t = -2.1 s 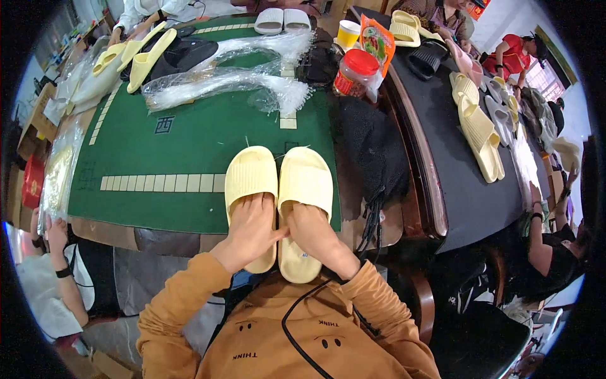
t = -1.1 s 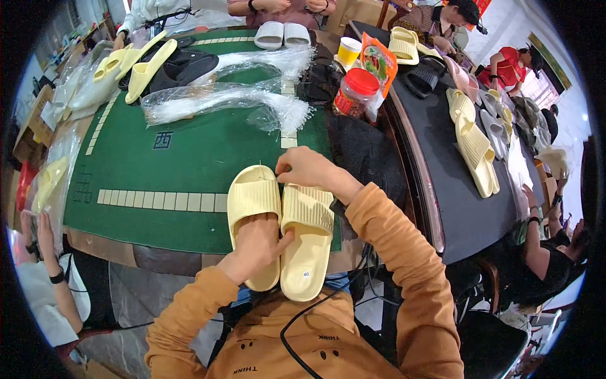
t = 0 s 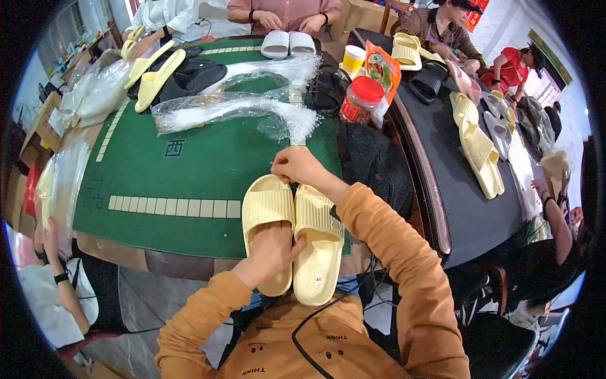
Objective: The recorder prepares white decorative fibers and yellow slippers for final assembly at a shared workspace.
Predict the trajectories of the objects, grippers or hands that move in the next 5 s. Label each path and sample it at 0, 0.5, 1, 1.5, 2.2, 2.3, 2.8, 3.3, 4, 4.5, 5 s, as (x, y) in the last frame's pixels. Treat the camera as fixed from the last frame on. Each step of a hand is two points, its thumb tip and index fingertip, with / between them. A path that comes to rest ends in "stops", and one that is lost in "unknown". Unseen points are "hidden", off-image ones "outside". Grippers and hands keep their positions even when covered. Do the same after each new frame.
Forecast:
pale yellow slipper, left foot: (269, 231) (270, 237) (270, 237) (270, 237) (270, 237) (270, 237) (270, 237) (270, 237) (269, 231) (141, 204) (112, 184)
pale yellow slipper, right foot: (318, 242) (318, 242) (318, 242) (318, 242) (318, 242) (318, 242) (318, 242) (318, 242) (319, 238) (171, 218) (133, 187)
pale yellow slipper, left foot: (480, 158) (480, 158) (480, 158) (480, 158) (480, 158) (480, 158) (480, 158) (480, 158) (473, 157) (494, 191) (486, 213)
thin white plastic tie: (281, 176) (295, 178) (300, 175) (299, 176) (300, 180) (299, 180) (299, 181) (295, 178) (308, 174) hidden hidden
left hand: (304, 243)/(285, 237) (270, 209)/(270, 199) (290, 176)/(296, 175) (291, 177)/(296, 177) (293, 181)/(295, 178) (293, 181)/(295, 177) (293, 182)/(294, 180) (286, 183)/(289, 177) (296, 261)/(297, 237) (149, 218)/(147, 214) (128, 175)/(126, 160)
right hand: (274, 169)/(276, 171) (305, 169)/(305, 168) (318, 166)/(311, 155) (311, 174)/(304, 164) (306, 179)/(305, 177) (305, 179)/(305, 177) (301, 182)/(305, 179) (300, 183)/(300, 171) (474, 156)/(471, 150) (508, 196)/(504, 189) (501, 221)/(506, 207)

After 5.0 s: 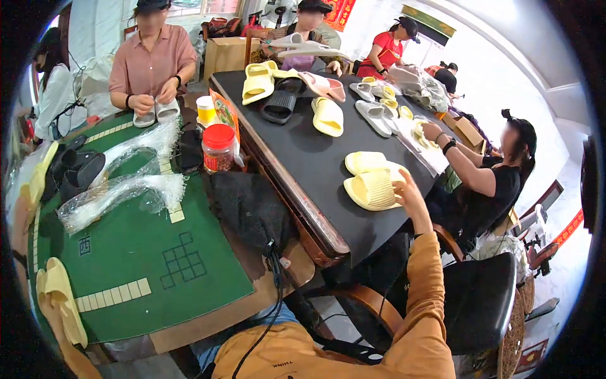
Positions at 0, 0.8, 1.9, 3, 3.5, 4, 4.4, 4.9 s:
pale yellow slipper, right foot: (65, 301) (59, 314) stops
pale yellow slipper, left foot: (377, 190) (270, 262) (178, 289) (178, 289) (178, 289) (174, 285) (180, 288) (180, 288)
pale yellow slipper, right foot: (372, 165) (263, 210) (213, 270) stops
bundle of white fibers in clear plastic: (121, 192) (121, 192) (121, 192) (109, 207) (100, 213) stops
thin white plastic tie: hidden hidden hidden hidden hidden hidden (206, 311) (194, 283)
left hand: (56, 290)/(49, 276) (157, 326)/(148, 304) (144, 283)/(138, 264) (103, 214)/(101, 207) (173, 255)/(171, 233) (224, 320)/(215, 310) (206, 354)/(194, 353) (195, 302)/(186, 297)
right hand: (395, 189)/(396, 174) (285, 239)/(278, 228) (161, 225)/(162, 223) (294, 147)/(292, 149) (290, 226)/(290, 224) (335, 244)/(345, 237) (228, 285)/(219, 274) (222, 301)/(211, 276)

